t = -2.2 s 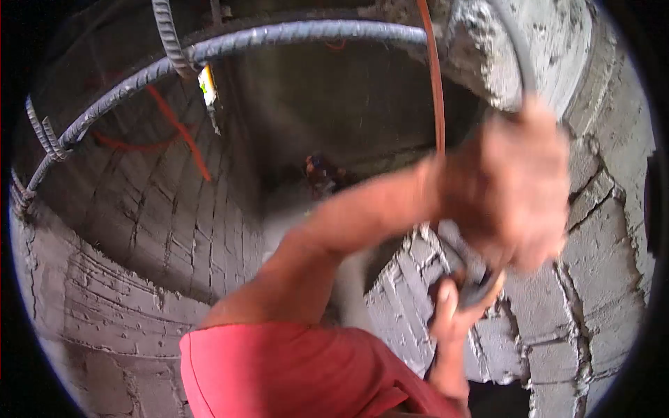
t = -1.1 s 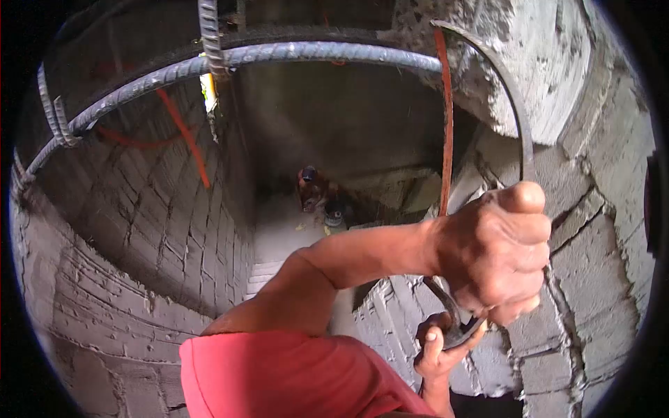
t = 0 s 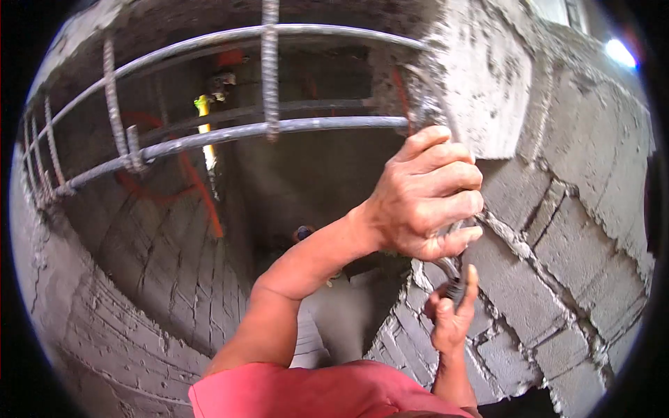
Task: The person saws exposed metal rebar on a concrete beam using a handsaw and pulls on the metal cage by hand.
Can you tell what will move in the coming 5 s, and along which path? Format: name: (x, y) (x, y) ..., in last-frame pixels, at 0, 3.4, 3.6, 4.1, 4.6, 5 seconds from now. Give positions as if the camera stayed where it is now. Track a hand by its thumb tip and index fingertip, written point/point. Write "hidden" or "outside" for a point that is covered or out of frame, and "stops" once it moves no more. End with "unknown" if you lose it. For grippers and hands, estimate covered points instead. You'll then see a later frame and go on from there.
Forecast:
hacksaw with orange blade: (439, 172) (455, 252) (460, 186) (451, 174) (445, 145) (440, 138)
left hand: (474, 229)/(465, 201) (311, 120)/(292, 119) (278, 119)/(256, 120) (285, 131)/(255, 122) (283, 140)/(250, 136) (289, 135)/(253, 129)
right hand: (440, 298)/(471, 262) (450, 282)/(470, 262) (440, 285)/(478, 263) (440, 288)/(475, 262) (448, 286)/(471, 262) (440, 283)/(463, 258)

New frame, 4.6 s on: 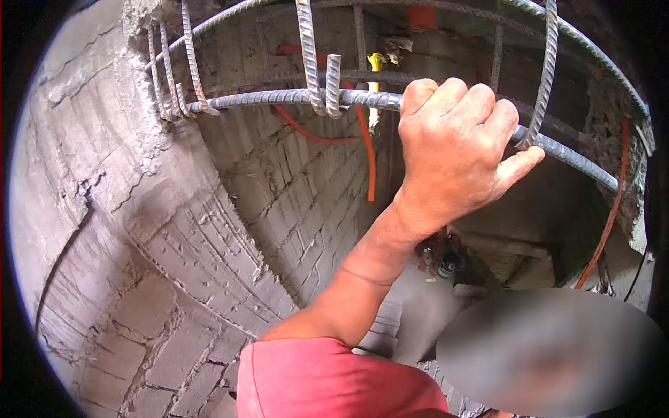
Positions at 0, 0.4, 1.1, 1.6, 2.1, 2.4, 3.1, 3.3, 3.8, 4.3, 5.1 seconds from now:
hacksaw with orange blade: (622, 219) (623, 211) (617, 216) (616, 228) (620, 220) (619, 227) (620, 224) (624, 212) (627, 192) (631, 205) (614, 282)
left hand: (523, 152)/(496, 132) (531, 151)/(501, 125) (540, 151)/(510, 128) (540, 152)/(511, 123) (537, 151)/(510, 125) (540, 154)/(511, 124) (537, 153)/(508, 123) (537, 151)/(504, 125) (534, 153)/(503, 122) (533, 156)/(508, 124) (545, 150)/(527, 123)
right hand: (553, 366)/(580, 352) (551, 361)/(579, 346) (549, 361)/(575, 343) (546, 361)/(577, 347) (546, 362)/(577, 348) (547, 367)/(577, 349) (546, 368)/(576, 348) (550, 367)/(577, 349) (547, 360)/(578, 345) (545, 370)/(574, 355) (562, 380)/(594, 358)

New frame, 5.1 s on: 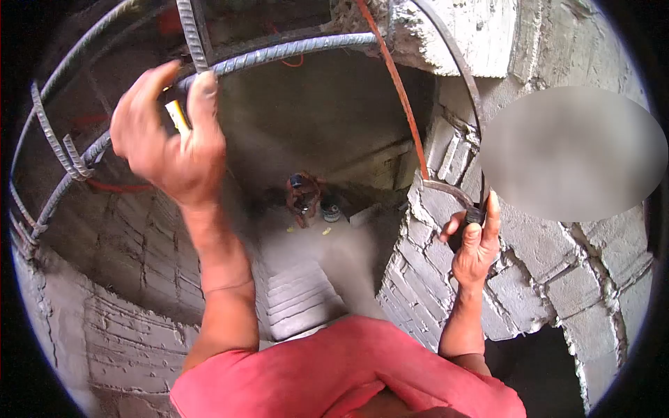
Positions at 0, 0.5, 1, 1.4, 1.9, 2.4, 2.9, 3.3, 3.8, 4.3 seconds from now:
hacksaw with orange blade: (447, 115) (440, 107) (434, 100) (438, 115) (431, 98) (437, 144) (433, 110) (441, 113) (430, 83) (443, 128)
left hand: (205, 75)/(176, 72) (517, 186)/(483, 142) (502, 174)/(472, 149) (502, 190)/(477, 168) (498, 159)/(473, 140) (499, 227)/(472, 207) (508, 198)/(468, 169) (503, 200)/(480, 178) (509, 170)/(473, 148) (516, 217)/(478, 193)
right hand: (468, 228)/(489, 189) (474, 249)/(493, 196) (450, 242)/(489, 208) (453, 253)/(487, 220) (449, 227)/(485, 191) (448, 264)/(476, 235) (444, 246)/(480, 214) (451, 246)/(486, 212) (450, 236)/(486, 200) (455, 263)/(489, 233)

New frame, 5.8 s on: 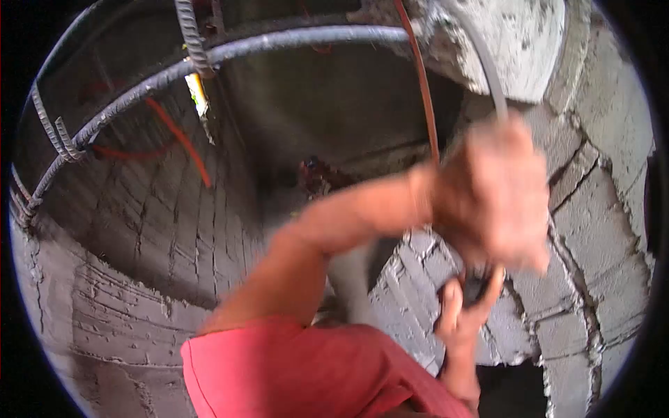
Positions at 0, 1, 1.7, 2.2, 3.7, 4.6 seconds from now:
hacksaw with orange blade: (468, 131) (465, 86) (468, 114) (466, 102) (462, 95) (461, 118)
left hand: (531, 252)/(495, 219) (542, 200)/(505, 167) (532, 218)/(505, 189) (540, 202)/(506, 174) (534, 207)/(505, 177) (532, 220)/(502, 194)
right hand: (453, 285)/(496, 262) (462, 252)/(509, 220) (457, 263)/(507, 231) (459, 253)/(505, 223) (459, 254)/(504, 223) (443, 268)/(475, 236)

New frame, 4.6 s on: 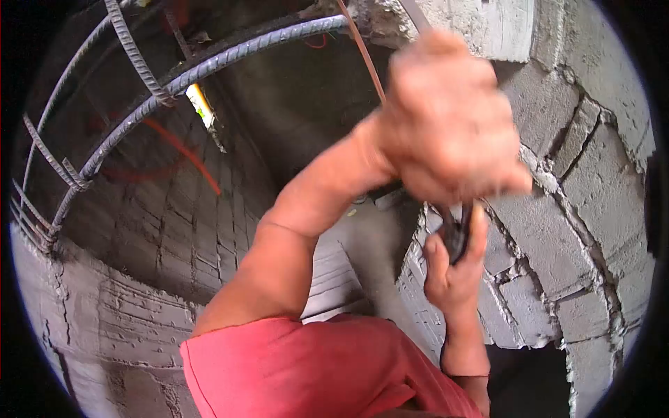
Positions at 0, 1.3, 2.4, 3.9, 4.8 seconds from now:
hacksaw with orange blade: (418, 89) (418, 104) (432, 125) (400, 59) (440, 56)
left hand: (510, 190)/(464, 163) (509, 224)/(456, 194) (511, 255)/(462, 229) (526, 145)/(458, 121) (226, 181)/(242, 149)
right hand: (433, 252)/(462, 215) (440, 267)/(471, 229) (448, 276)/(485, 241) (438, 224)/(471, 176) (429, 225)/(498, 182)

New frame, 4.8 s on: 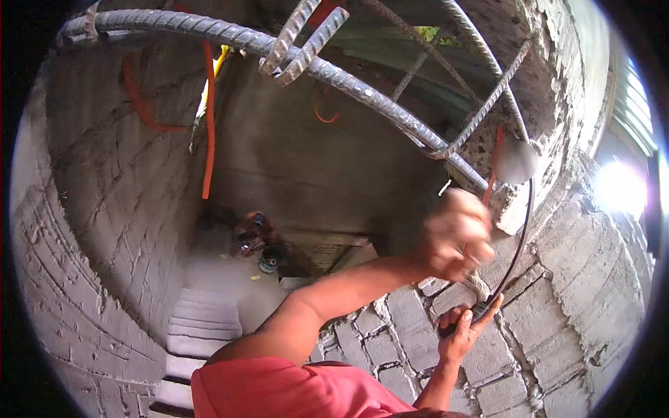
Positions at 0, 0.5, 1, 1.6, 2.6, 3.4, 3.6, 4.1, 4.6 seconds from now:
hacksaw with orange blade: (507, 230) (500, 218) (504, 219) (492, 229) (492, 226) (488, 229) (494, 230) (491, 255) (470, 283)
left hand: (482, 254)/(477, 239) (375, 109)/(400, 100) (388, 99)/(406, 110) (422, 109)/(420, 107) (439, 37)/(422, 31) (404, 71)/(410, 41) (355, 153)/(349, 119) (448, 259)/(452, 258) (461, 270)/(468, 283)
right hand: (470, 310)/(500, 294) (469, 308)/(500, 292) (469, 310)/(501, 292) (470, 309)/(495, 292) (470, 309)/(492, 290) (464, 306)/(480, 284) (465, 307)/(488, 285) (465, 321)/(492, 295) (464, 304)/(485, 289)

